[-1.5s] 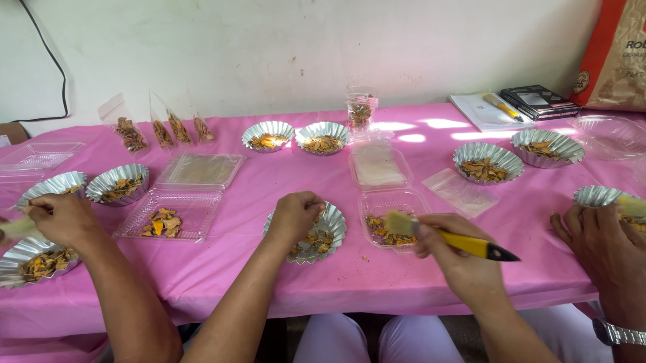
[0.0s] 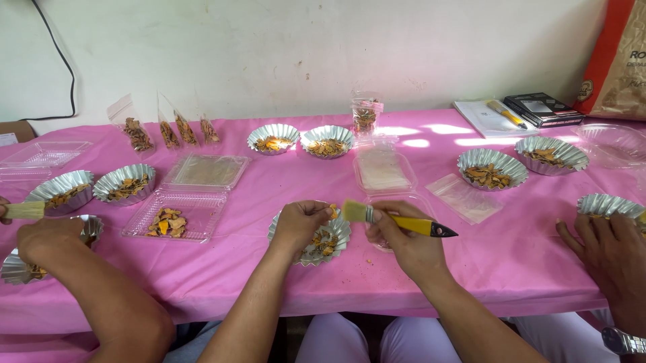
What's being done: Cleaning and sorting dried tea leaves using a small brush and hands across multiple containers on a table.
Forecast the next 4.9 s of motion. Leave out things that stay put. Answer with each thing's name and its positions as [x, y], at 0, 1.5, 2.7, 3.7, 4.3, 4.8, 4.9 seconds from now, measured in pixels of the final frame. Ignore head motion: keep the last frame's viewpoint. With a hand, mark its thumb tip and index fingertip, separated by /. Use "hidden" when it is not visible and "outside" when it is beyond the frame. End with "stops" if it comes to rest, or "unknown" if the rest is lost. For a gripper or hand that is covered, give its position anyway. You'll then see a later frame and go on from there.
yellow-handled brush: [400, 221] [385, 224] [390, 235] [421, 237] [411, 239] [525, 233] [522, 222]
orange dried leaf piece: [332, 211] [333, 217] [364, 222] [345, 218] [354, 213] hidden hidden
left hand: [332, 212]/[331, 209] [341, 217]/[341, 212] [360, 230]/[374, 226] [343, 216]/[344, 215] [353, 214]/[355, 213] [384, 221]/[397, 207] [374, 223]/[398, 204]
right hand: [371, 214]/[367, 207] [366, 227]/[360, 221] [370, 231]/[371, 229] [389, 231]/[386, 234] [386, 238]/[383, 244] [492, 215]/[485, 209] [491, 203]/[487, 199]

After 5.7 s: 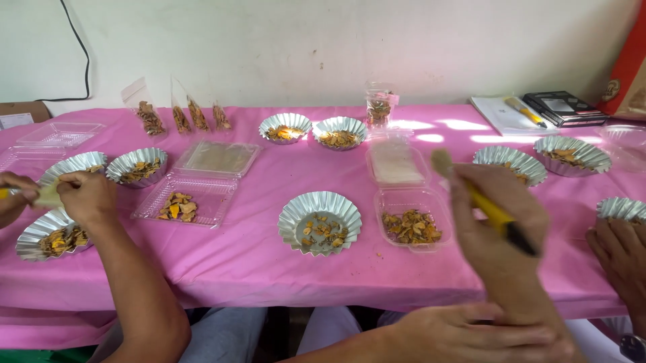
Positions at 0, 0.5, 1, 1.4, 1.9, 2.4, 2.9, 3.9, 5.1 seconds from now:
yellow-handled brush: [485, 205] [563, 246] [557, 259] [447, 255] [396, 233] [422, 241] [409, 226] [432, 240] [430, 234]
brown dried leaf piece: hidden hidden hidden [320, 204] [348, 212] [356, 210] [373, 208] [369, 207] hidden
left hand: [505, 352]/[553, 352] [313, 244]/[318, 245] [315, 216]/[322, 227] [311, 206]/[320, 212] [341, 212]/[350, 218] [350, 210]/[354, 219] [372, 209]/[375, 205] [367, 205]/[374, 206] [396, 225]/[403, 220]
right hand: [448, 178]/[450, 175] [533, 228]/[529, 213] [514, 235]/[513, 225] [418, 246]/[413, 241] [379, 236]/[374, 222] [392, 234]/[390, 219] [383, 223]/[375, 217] [407, 238]/[401, 227] [401, 231]/[405, 229]

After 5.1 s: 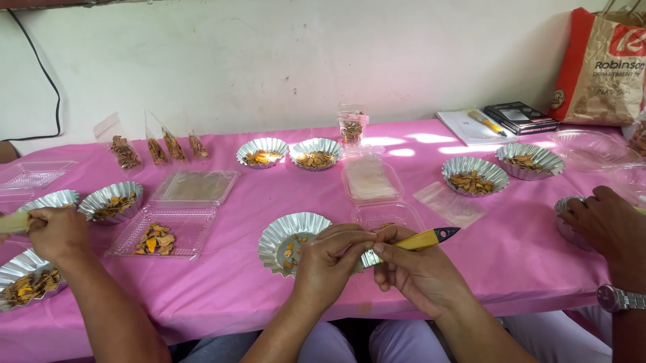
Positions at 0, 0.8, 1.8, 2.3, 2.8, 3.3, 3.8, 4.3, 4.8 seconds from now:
yellow-handled brush: [402, 247] [461, 248] [446, 285] [413, 259] [371, 224] [392, 215] [388, 220] [422, 239] [429, 241]
brown dried leaf piece: hidden hidden [341, 275] [347, 245] [349, 226] [353, 234] [359, 225] [350, 221] [350, 220]
left hand: [369, 242]/[375, 236] [345, 331]/[328, 337] [346, 283]/[355, 275] [346, 243]/[349, 246] [351, 230]/[348, 231] [344, 236]/[349, 241] [358, 229]/[356, 225] [347, 226]/[350, 229] [346, 225]/[348, 228]
right hand: [375, 247]/[378, 244] [432, 237]/[427, 228] [415, 275]/[409, 268] [382, 252]/[378, 250] [356, 224]/[346, 215] [369, 225]/[369, 220] [364, 229]/[363, 224] [393, 230]/[384, 225] [402, 239]/[397, 233]

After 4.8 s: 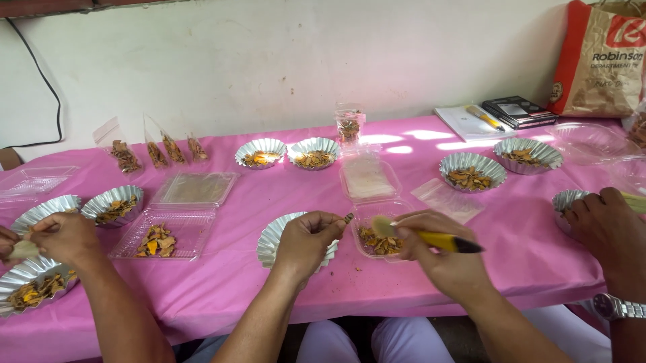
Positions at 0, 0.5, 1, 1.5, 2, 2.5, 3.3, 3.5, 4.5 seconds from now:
yellow-handled brush: [426, 237] [501, 242] [490, 255] [488, 259] [417, 251] [404, 229] [381, 269] [384, 257] [404, 285]
yellow dried leaf piece: hidden hidden hidden hidden [311, 228] [331, 244] [347, 241] [356, 242] [341, 245]
left hand: [345, 223]/[347, 226] [361, 213]/[362, 218] [295, 251]/[305, 253] [307, 247]/[315, 247] [307, 229]/[311, 223] [330, 247]/[334, 228] [351, 247]/[353, 240] [354, 242]/[360, 235] [335, 246]/[344, 247]
right hand: [400, 235]/[394, 230] [470, 231]/[462, 222] [460, 242]/[450, 233] [458, 246]/[448, 243] [394, 244]/[385, 238] [377, 226]/[367, 225] [358, 268]/[353, 263] [364, 253]/[360, 253] [381, 282]/[371, 268]

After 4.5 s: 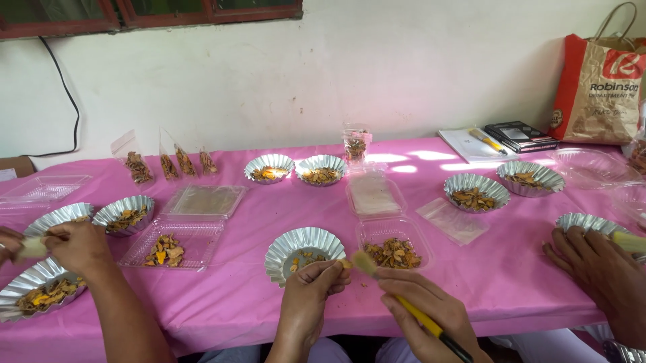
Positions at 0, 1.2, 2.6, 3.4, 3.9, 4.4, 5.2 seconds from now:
yellow-handled brush: [409, 307] [411, 284] [424, 309] [501, 293] [506, 299] [497, 303] [405, 289]
yellow dried leaf piece: [345, 264] [372, 280] [352, 280] hidden hidden hidden hidden
left hand: [339, 265]/[348, 267] [373, 288]/[375, 289] [353, 282]/[354, 273] [378, 249]/[379, 255] [282, 250]/[300, 240] [304, 269]/[309, 270] [338, 265]/[343, 260]
right hand: [386, 303]/[376, 288] [379, 281]/[374, 278] [399, 299]/[391, 296] [471, 279]/[458, 271] [478, 285]/[468, 275] [467, 287]/[457, 275] [385, 287]/[375, 283]

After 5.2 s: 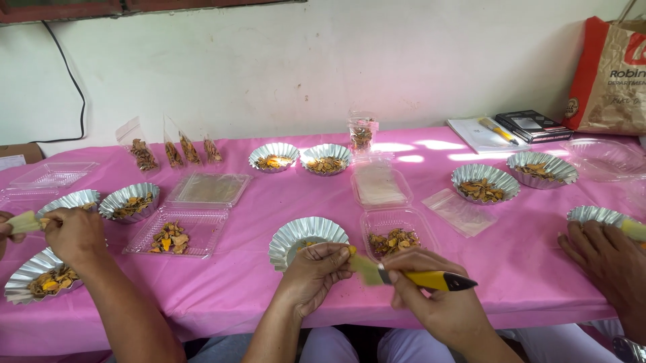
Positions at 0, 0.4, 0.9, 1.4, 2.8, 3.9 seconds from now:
yellow-handled brush: [412, 277] [413, 284] [427, 276] [399, 277] [426, 300] [429, 300]
small orange dried leaf piece: [351, 250] [354, 251] [360, 255] hidden [360, 267] [365, 264]
left hand: [345, 252]/[350, 248] [351, 252]/[356, 250] [353, 254]/[358, 254] [377, 273]/[379, 271] [362, 267]/[366, 268] [362, 269]/[366, 269]
right hand: [392, 275]/[382, 270] [393, 278]/[387, 277] [400, 269]/[392, 261] [381, 274]/[375, 278] [407, 295]/[395, 289] [412, 290]/[400, 285]

